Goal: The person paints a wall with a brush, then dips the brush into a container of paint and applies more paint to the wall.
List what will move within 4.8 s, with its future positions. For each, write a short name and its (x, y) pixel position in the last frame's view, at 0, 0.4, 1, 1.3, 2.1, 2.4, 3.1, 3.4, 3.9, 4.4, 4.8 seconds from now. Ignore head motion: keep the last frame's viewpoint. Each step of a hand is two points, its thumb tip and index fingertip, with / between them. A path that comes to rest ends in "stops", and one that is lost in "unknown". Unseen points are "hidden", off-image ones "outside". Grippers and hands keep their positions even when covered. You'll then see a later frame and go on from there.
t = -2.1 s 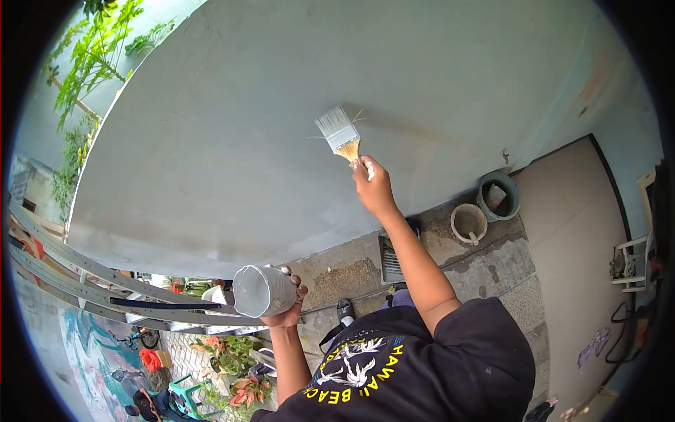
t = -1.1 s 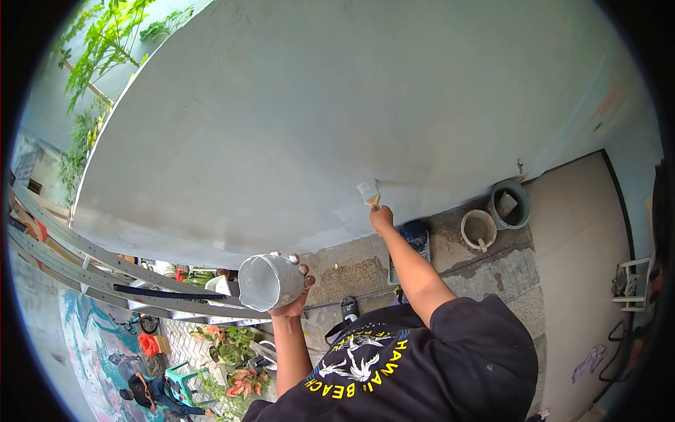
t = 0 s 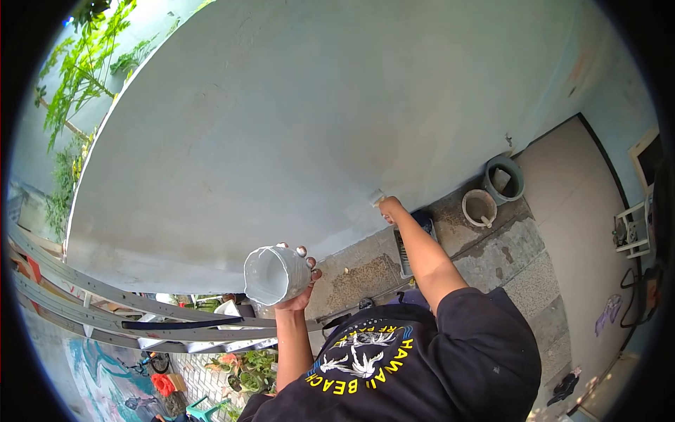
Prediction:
wooden-handled paintbrush: (379, 200) (325, 78) (371, 211) (341, 163) (359, 198) (336, 159) (346, 195) (366, 217) (343, 178) (369, 212) (359, 202)
paint-covered plastic container: (265, 276) (245, 276) (235, 284) (232, 290) (225, 284) (221, 298) (219, 304) (222, 311) (225, 302) (230, 294) (231, 296)
right hand: (377, 203)/(378, 207) (339, 105)/(336, 124) (371, 208)/(373, 215) (347, 169)/(352, 179) (363, 203)/(362, 211) (345, 161)/(344, 170) (350, 201)/(350, 211) (366, 220)/(366, 225) (348, 190)/(350, 201) (369, 212)/(373, 220) (360, 206)/(364, 213)

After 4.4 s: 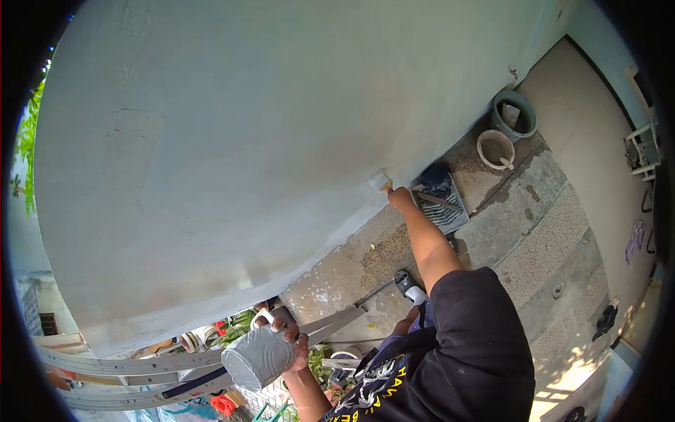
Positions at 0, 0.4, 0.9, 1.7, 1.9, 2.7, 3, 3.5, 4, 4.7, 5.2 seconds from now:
wooden-handled paintbrush: (386, 186) (374, 181) (370, 180) (383, 181) (371, 179) (371, 195) (377, 204) (333, 213) (379, 204) (400, 219) (471, 287)
paint-covered plastic container: (258, 357) (261, 359) (255, 350) (265, 352) (265, 352) (266, 353) (280, 337) (274, 344) (277, 348) (283, 350) (347, 368)
left hand: (255, 344)/(257, 324) (259, 343)/(261, 327) (255, 336)/(257, 313) (262, 338)/(264, 318) (260, 337)/(265, 317) (267, 343)/(270, 325) (279, 329)/(283, 314) (275, 330)/(279, 316) (272, 336)/(280, 323) (280, 338)/(288, 324) (335, 357)/(356, 345)
right hand: (386, 186)/(392, 194) (377, 185)/(383, 191) (376, 185)/(379, 191) (384, 188)/(389, 194) (375, 187)/(381, 193) (374, 200)/(377, 207) (376, 206)/(382, 213) (345, 221)/(349, 226) (379, 204)/(383, 212) (405, 233)/(400, 239) (475, 310)/(473, 301)

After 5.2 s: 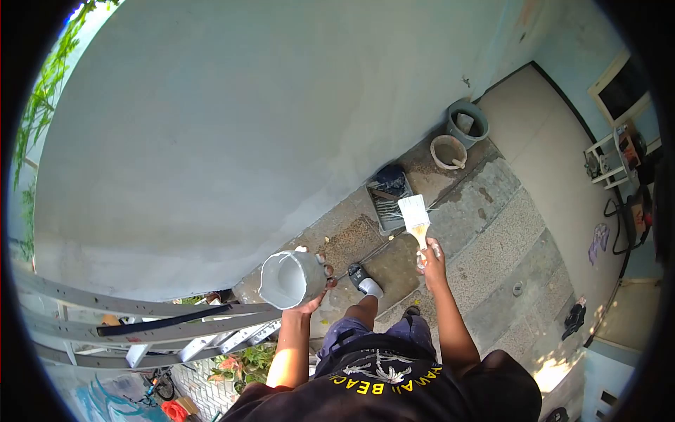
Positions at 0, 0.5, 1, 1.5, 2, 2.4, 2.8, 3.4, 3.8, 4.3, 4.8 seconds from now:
wooden-handled paintbrush: (418, 227) (586, 329) hidden hidden hidden outside hidden hidden hidden outside (510, 333)
paint-covered plastic container: (292, 280) (479, 352) (535, 383) (535, 390) (546, 360) (549, 371) (543, 383) (551, 390) (554, 392) (542, 376) (466, 361)
left hand: (281, 265)/(303, 250) (457, 343)/(497, 331) (525, 378)/(548, 365) (527, 387)/(545, 371) (536, 356)/(557, 340) (540, 366)/(557, 352) (532, 384)/(550, 369) (544, 393)/(561, 377) (549, 392)/(564, 380) (534, 379)/(551, 363) (444, 367)/(470, 350)
right hand: (424, 250)/(422, 242) (584, 357)/(590, 349) unknown

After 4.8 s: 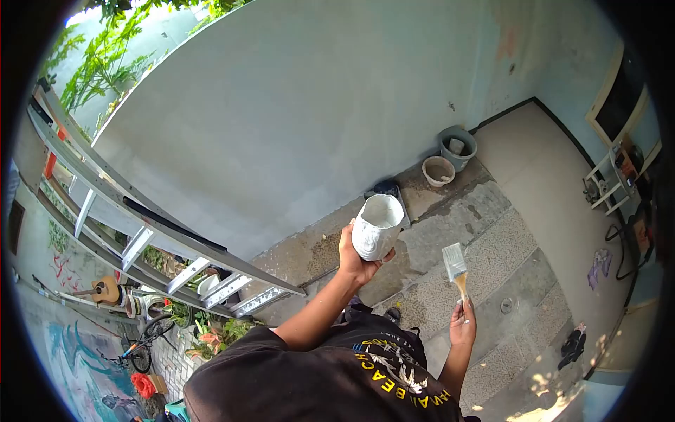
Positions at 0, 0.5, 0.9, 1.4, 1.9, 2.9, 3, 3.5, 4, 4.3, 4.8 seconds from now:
wooden-handled paintbrush: (459, 275) (394, 216) (367, 182) (363, 123) (361, 141) (364, 146) (359, 139) (356, 127) (355, 122) (353, 108) (352, 153)
paint-covered plastic container: (377, 227) (298, 177) (256, 154) (274, 154) (295, 158) (308, 150) (308, 150) (311, 151) (315, 165) (319, 174) (323, 184)
left hand: (352, 219)/(379, 216) (283, 177)/(303, 168) (243, 157)/(260, 146) (267, 158)/(273, 147) (291, 158)/(290, 155) (305, 147)/(300, 148) (305, 148)/(300, 148) (309, 149)/(303, 149) (310, 164)/(304, 165) (311, 175)/(308, 173) (316, 185)/(312, 185)
right hand: (472, 302)/(471, 297) (395, 236)/(392, 230) (369, 190)/(367, 191) (366, 126)/(365, 133) (362, 142)/(362, 148) (364, 146)/(366, 153) (362, 140)/(363, 146) (359, 128)/(361, 133) (358, 124)/(360, 129) (355, 111)/(355, 117) (353, 154)/(355, 157)

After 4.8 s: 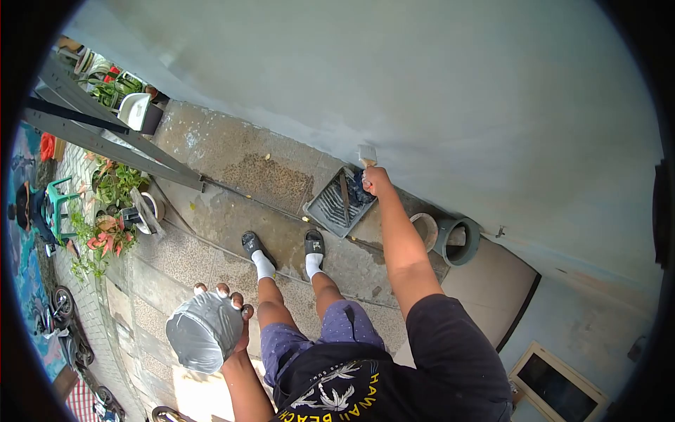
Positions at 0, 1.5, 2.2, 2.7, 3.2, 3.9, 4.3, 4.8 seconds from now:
wooden-handled paintbrush: (369, 160) (418, 134) (396, 146) (427, 154) (434, 157) (369, 160) (339, 123) (326, 132)
paint-covered plastic container: (205, 331) (190, 340) (195, 345) (209, 343) (214, 347) (214, 340) (221, 319) (206, 303)
left hand: (195, 319)/(200, 286) (177, 331)/(180, 298) (177, 332)/(184, 305) (195, 332)/(201, 297) (199, 335)/(205, 300) (204, 321)/(209, 295) (210, 307)/(215, 287) (199, 292)/(205, 276)
right hand: (369, 162)/(366, 169) (404, 150)/(395, 149) (399, 153)/(392, 155) (419, 165)/(410, 170) (435, 172)/(423, 179) (369, 162)/(362, 171) (336, 137)/(329, 145) (322, 140)/(316, 147)

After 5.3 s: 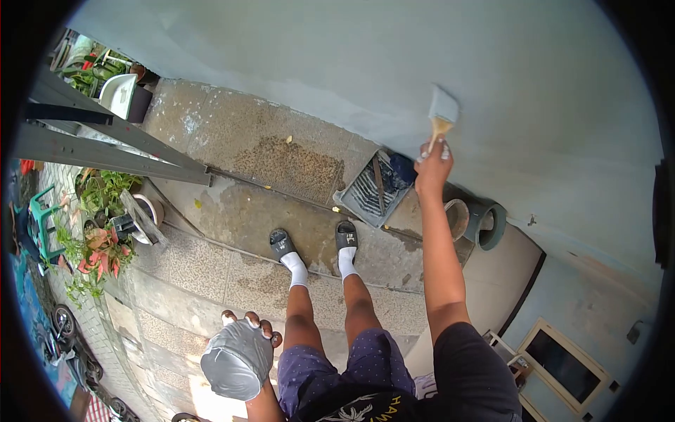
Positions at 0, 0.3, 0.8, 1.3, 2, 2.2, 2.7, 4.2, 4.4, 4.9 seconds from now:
wooden-handled paintbrush: (441, 122) (441, 114) (383, 130) (449, 128) (386, 132) (391, 129) (443, 125) (401, 136) (396, 144) (468, 146)
paint-covered plastic container: (237, 360) (211, 344) (211, 343) (210, 345) (239, 340) (260, 348) hidden (317, 364) (312, 368) (311, 369)
left hand: (220, 342)/(230, 316) (198, 323)/(209, 299) (196, 326)/(206, 303) (197, 327)/(206, 303) (224, 323)/(232, 300) (242, 331)/(251, 308) unknown
right hand: (436, 134)/(422, 141) (440, 125)/(427, 130) (388, 133)/(380, 143) (443, 139)/(432, 148) (386, 134)/(382, 145) (396, 134)/(390, 145) (439, 135)/(429, 140) (402, 141)/(397, 151) (399, 145)/(395, 154) (462, 155)/(453, 162)

